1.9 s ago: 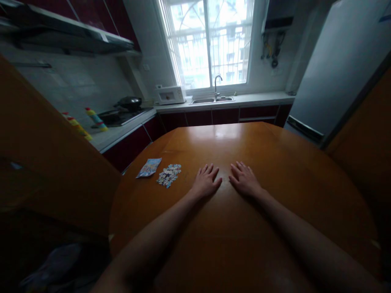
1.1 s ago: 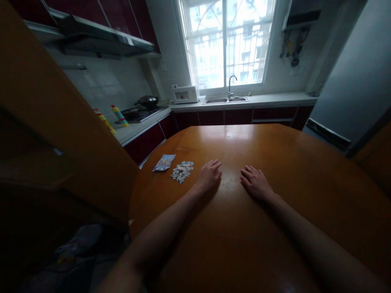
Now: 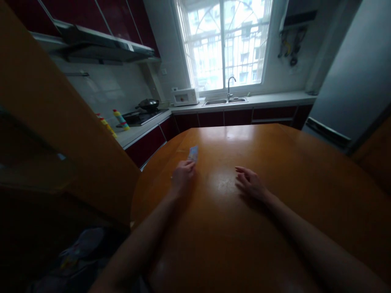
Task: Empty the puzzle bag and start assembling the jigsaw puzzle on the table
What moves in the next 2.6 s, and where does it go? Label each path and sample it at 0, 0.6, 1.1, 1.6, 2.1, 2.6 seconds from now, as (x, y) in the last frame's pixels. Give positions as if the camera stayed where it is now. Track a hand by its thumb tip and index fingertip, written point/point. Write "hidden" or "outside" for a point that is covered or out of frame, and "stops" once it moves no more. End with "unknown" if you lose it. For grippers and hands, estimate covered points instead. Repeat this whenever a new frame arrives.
light blue printed puzzle bag: (193, 154) (269, 166) (307, 166) (313, 167) stops
pile of jigsaw pieces: (183, 172) (183, 172) (183, 172) (186, 172) (236, 193) (239, 191)
left hand: (195, 168)/(198, 166) (234, 183)/(237, 182) (219, 175)/(221, 176) (187, 162)/(188, 162) (245, 184)/(246, 181) (232, 187)/(233, 178)
right hand: (239, 175)/(235, 168) (276, 164)/(274, 166) (320, 167)/(319, 162) (277, 165)/(273, 162) (257, 170)/(253, 170) (259, 168)/(254, 166)

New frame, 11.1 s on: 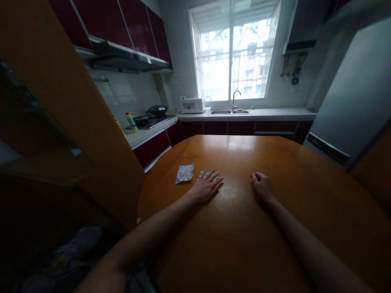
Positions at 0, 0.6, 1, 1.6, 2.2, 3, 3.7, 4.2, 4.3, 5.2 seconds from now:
light blue printed puzzle bag: (185, 173) (185, 173) (188, 166) (280, 178) (311, 180) stops
pile of jigsaw pieces: (208, 177) (210, 181) (210, 181) (210, 181) (212, 182) (239, 203) stops
left hand: (221, 188)/(225, 180) (212, 176)/(214, 165) (186, 171)/(191, 165) (212, 170)/(212, 166) (211, 168)/(212, 167) (233, 178)/(238, 181) (230, 199)/(229, 200) (232, 205)/(234, 203) (236, 218)/(238, 216) (236, 194)/(235, 193)
right hand: (253, 175)/(250, 177) (254, 182)/(253, 178) (253, 177)/(250, 176) (284, 179)/(283, 179) (332, 182)/(330, 178) (255, 190)/(249, 187) (238, 200)/(236, 199) (239, 200)/(238, 200) (240, 199)/(239, 200) (244, 197)/(244, 199)

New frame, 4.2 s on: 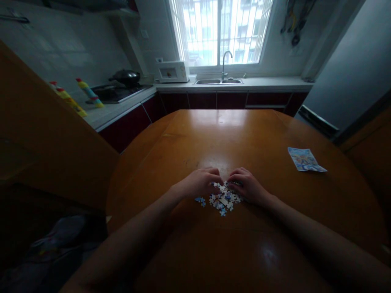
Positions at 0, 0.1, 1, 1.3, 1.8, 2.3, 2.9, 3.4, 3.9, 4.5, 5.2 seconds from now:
left hand: (221, 192)/(223, 188) (226, 205)/(227, 203) (226, 180)/(224, 178) (231, 186)/(231, 184) (202, 187)/(202, 187) (197, 184)/(198, 182) (214, 186)/(217, 188) (206, 180)/(208, 181) (209, 182)/(209, 183) (216, 189)/(214, 186) (222, 187)/(224, 183)
right hand: (229, 185)/(227, 184) (230, 183)/(228, 184) (235, 182)/(234, 184) (231, 186)/(231, 188) (254, 176)/(254, 180) (245, 178)/(243, 181) (234, 186)/(228, 188) (250, 169)/(247, 167) (250, 167)/(247, 167) (244, 170)/(240, 171) (246, 170)/(242, 170)

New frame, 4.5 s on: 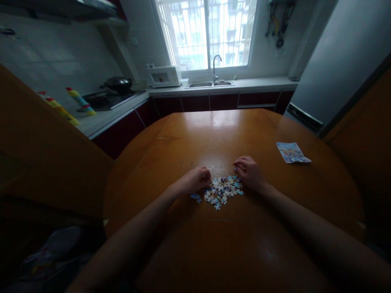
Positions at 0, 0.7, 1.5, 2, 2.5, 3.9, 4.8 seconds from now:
left hand: (211, 186)/(209, 183) (216, 184)/(218, 180) (197, 168)/(195, 171) (198, 173)/(197, 172) (201, 166)/(198, 166) (215, 184)/(218, 184) (221, 186)/(227, 183)
right hand: (236, 167)/(233, 167) (238, 166)/(234, 167) (238, 167)/(235, 167) (238, 167)/(235, 167) (238, 167)/(235, 168) (227, 179)/(222, 181) (228, 177)/(225, 178)

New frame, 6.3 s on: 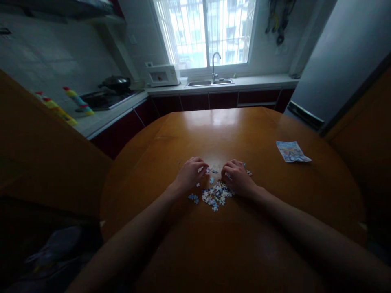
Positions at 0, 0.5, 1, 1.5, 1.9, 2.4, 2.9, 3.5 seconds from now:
left hand: (208, 167)/(209, 169) (205, 193)/(206, 194) (204, 191)/(202, 191) (196, 189)/(196, 188) (186, 199)/(188, 196) (216, 190)/(218, 189) (223, 190)/(225, 187) (228, 193)/(226, 192)
right hand: (223, 176)/(222, 178) (233, 173)/(230, 176) (234, 173)/(232, 176) (234, 174)/(232, 177) (233, 175)/(231, 178) (228, 191)/(224, 188) (238, 181)/(235, 184) (244, 182)/(242, 182)

